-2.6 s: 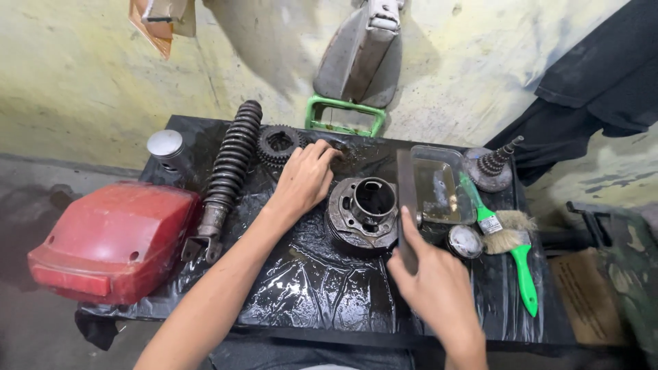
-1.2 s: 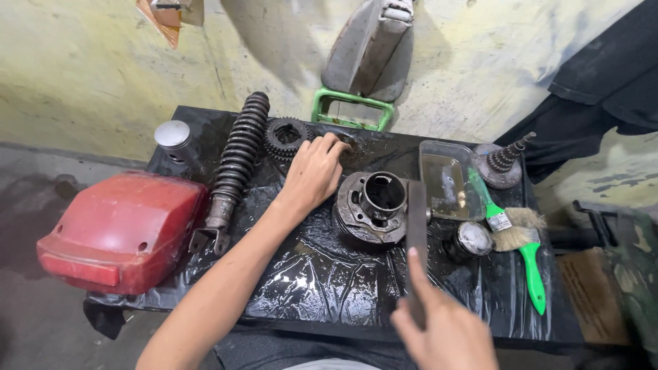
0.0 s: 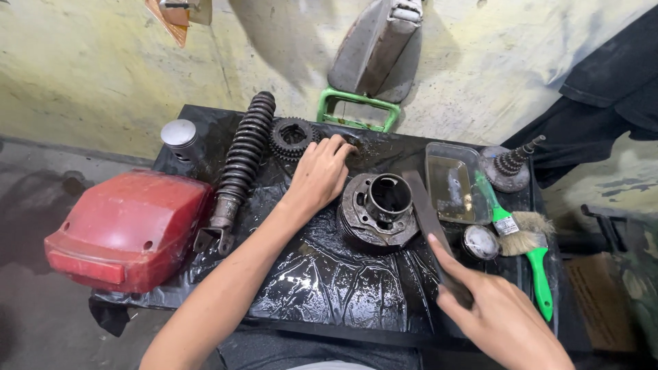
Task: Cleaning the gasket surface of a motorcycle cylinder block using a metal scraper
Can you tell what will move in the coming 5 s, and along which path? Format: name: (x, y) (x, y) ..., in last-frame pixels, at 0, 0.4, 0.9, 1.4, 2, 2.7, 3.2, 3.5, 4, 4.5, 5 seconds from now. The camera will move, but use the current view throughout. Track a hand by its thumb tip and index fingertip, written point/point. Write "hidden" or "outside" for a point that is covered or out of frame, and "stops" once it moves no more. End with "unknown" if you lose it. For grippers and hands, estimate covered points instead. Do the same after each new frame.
long flat dark metal scraper: (433, 236) (426, 221) (417, 200) (414, 195) (413, 193) (413, 195) (418, 203) (427, 224) (416, 197) (419, 207) (427, 244)
right hand: (443, 293)/(427, 233) (436, 280)/(423, 220) (427, 253)/(413, 199) (424, 248)/(411, 197) (426, 244)/(410, 195) (424, 245)/(409, 196) (426, 256)/(412, 205) (437, 282)/(421, 222) (426, 251)/(411, 201) (430, 263)/(414, 208) (423, 301)/(422, 235)

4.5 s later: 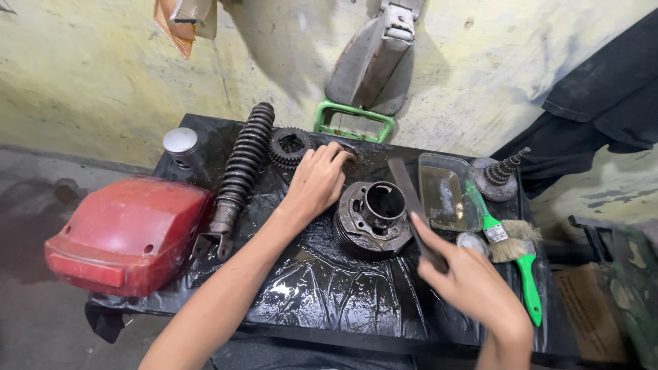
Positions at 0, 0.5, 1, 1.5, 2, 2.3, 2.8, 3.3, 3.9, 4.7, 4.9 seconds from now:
long flat dark metal scraper: (414, 214) (422, 249) (406, 252) (407, 249) (411, 244) (416, 220) (413, 230) (409, 242) (410, 253) (408, 253) (413, 235)
right hand: (425, 267)/(410, 215) (419, 304)/(418, 241) (372, 294)/(402, 241) (372, 286)/(402, 236) (381, 288)/(405, 237) (393, 266)/(410, 217) (380, 274)/(404, 227) (374, 286)/(401, 236) (381, 305)/(403, 248) (379, 301)/(402, 246) (385, 283)/(407, 230)

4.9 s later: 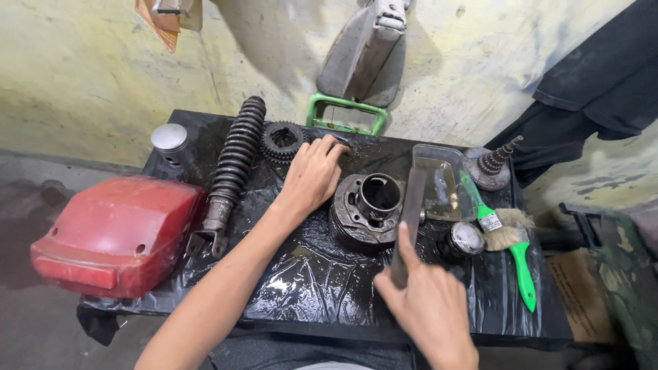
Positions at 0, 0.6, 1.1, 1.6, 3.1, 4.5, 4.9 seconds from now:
long flat dark metal scraper: (408, 226) (420, 221) (418, 219) (410, 205) (412, 203) (401, 237) (402, 194)
right hand: (381, 275)/(401, 222) (436, 275)/(415, 220) (429, 275)/(410, 217) (422, 258)/(405, 204) (393, 249)/(403, 204) (371, 278)/(396, 229) (413, 240)/(403, 194)

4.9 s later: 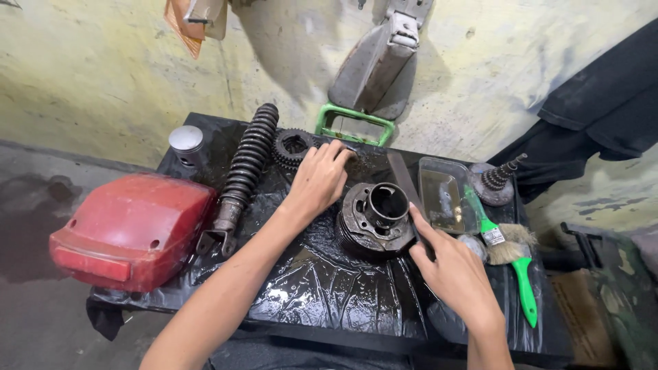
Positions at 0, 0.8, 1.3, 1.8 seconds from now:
long flat dark metal scraper: (410, 203) (416, 215) (455, 288) (413, 256)
right hand: (420, 249)/(411, 204) (422, 266)/(412, 214) (495, 325)/(472, 279) (442, 289)/(427, 250)

